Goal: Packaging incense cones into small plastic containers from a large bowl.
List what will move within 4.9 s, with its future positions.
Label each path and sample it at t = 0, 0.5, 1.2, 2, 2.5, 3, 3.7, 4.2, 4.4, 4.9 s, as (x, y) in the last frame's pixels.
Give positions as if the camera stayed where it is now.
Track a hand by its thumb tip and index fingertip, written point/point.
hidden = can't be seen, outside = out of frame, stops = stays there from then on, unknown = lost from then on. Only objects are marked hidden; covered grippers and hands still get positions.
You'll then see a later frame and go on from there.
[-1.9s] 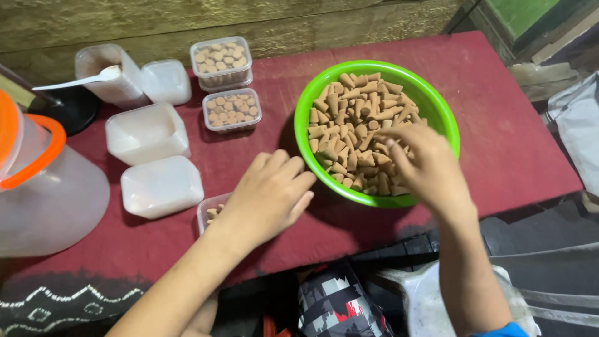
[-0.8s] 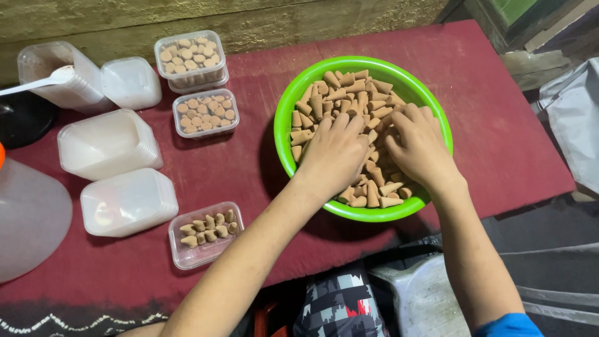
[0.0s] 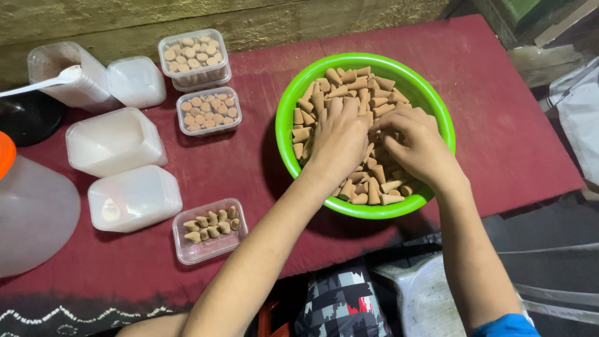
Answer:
tan incense cone: hidden hidden (290, 213) (219, 241) (205, 247) (198, 250) hidden hidden hidden hidden
left hand: (366, 137)/(361, 132) (330, 153)/(322, 147) (254, 245)/(257, 238) (210, 245)/(205, 251) (188, 236)/(192, 247) (180, 237)/(186, 248) (184, 238)/(187, 246) (190, 247)/(185, 255) (198, 246)/(197, 250) (204, 245)/(201, 244)
right hand: (386, 138)/(375, 132) (378, 145)/(365, 126) (304, 222)/(297, 186) (232, 241)/(221, 222) (211, 252)/(198, 223) (205, 253)/(191, 226) (200, 252)/(186, 233) (220, 247)/(211, 216) (225, 244)/(215, 213) (221, 251)/(211, 219)

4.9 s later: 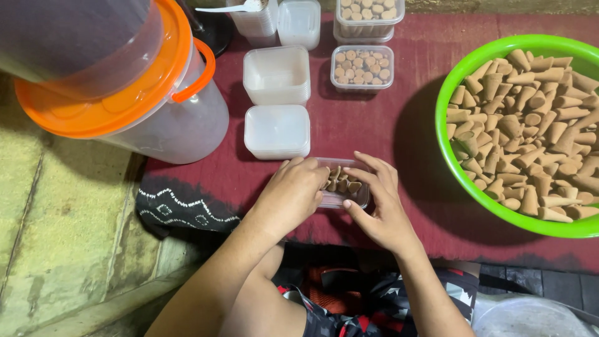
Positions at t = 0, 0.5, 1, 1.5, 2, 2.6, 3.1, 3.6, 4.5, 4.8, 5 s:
left hand: (321, 191)/(318, 190) (314, 180)/(310, 185) (312, 180)/(306, 182) (327, 186)/(323, 182) (333, 182)/(326, 182) (343, 183)/(334, 184) (358, 184)/(349, 185) (329, 168)/(325, 170) (318, 196)/(311, 150) (340, 187)/(342, 159) (358, 177)/(362, 152)
right hand: (343, 202)/(345, 170) (341, 206)/(343, 168) (342, 205)/(342, 166) (341, 205)/(341, 167) (341, 205)/(341, 167) (348, 204)/(355, 158) (352, 209)/(355, 158) (353, 207)/(355, 158) (351, 205)/(351, 166) (383, 215)/(373, 212) (468, 238)/(456, 230)

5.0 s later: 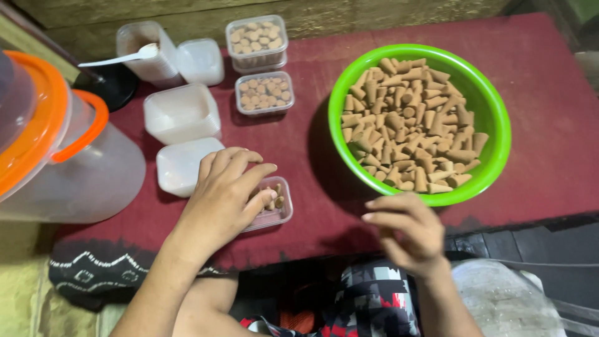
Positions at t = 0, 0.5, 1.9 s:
left hand: (274, 193)/(272, 169) (391, 189)/(392, 170) (381, 219)/(388, 194)
right hand: (380, 225)/(365, 221) (461, 176)/(454, 164) (414, 208)/(421, 200)

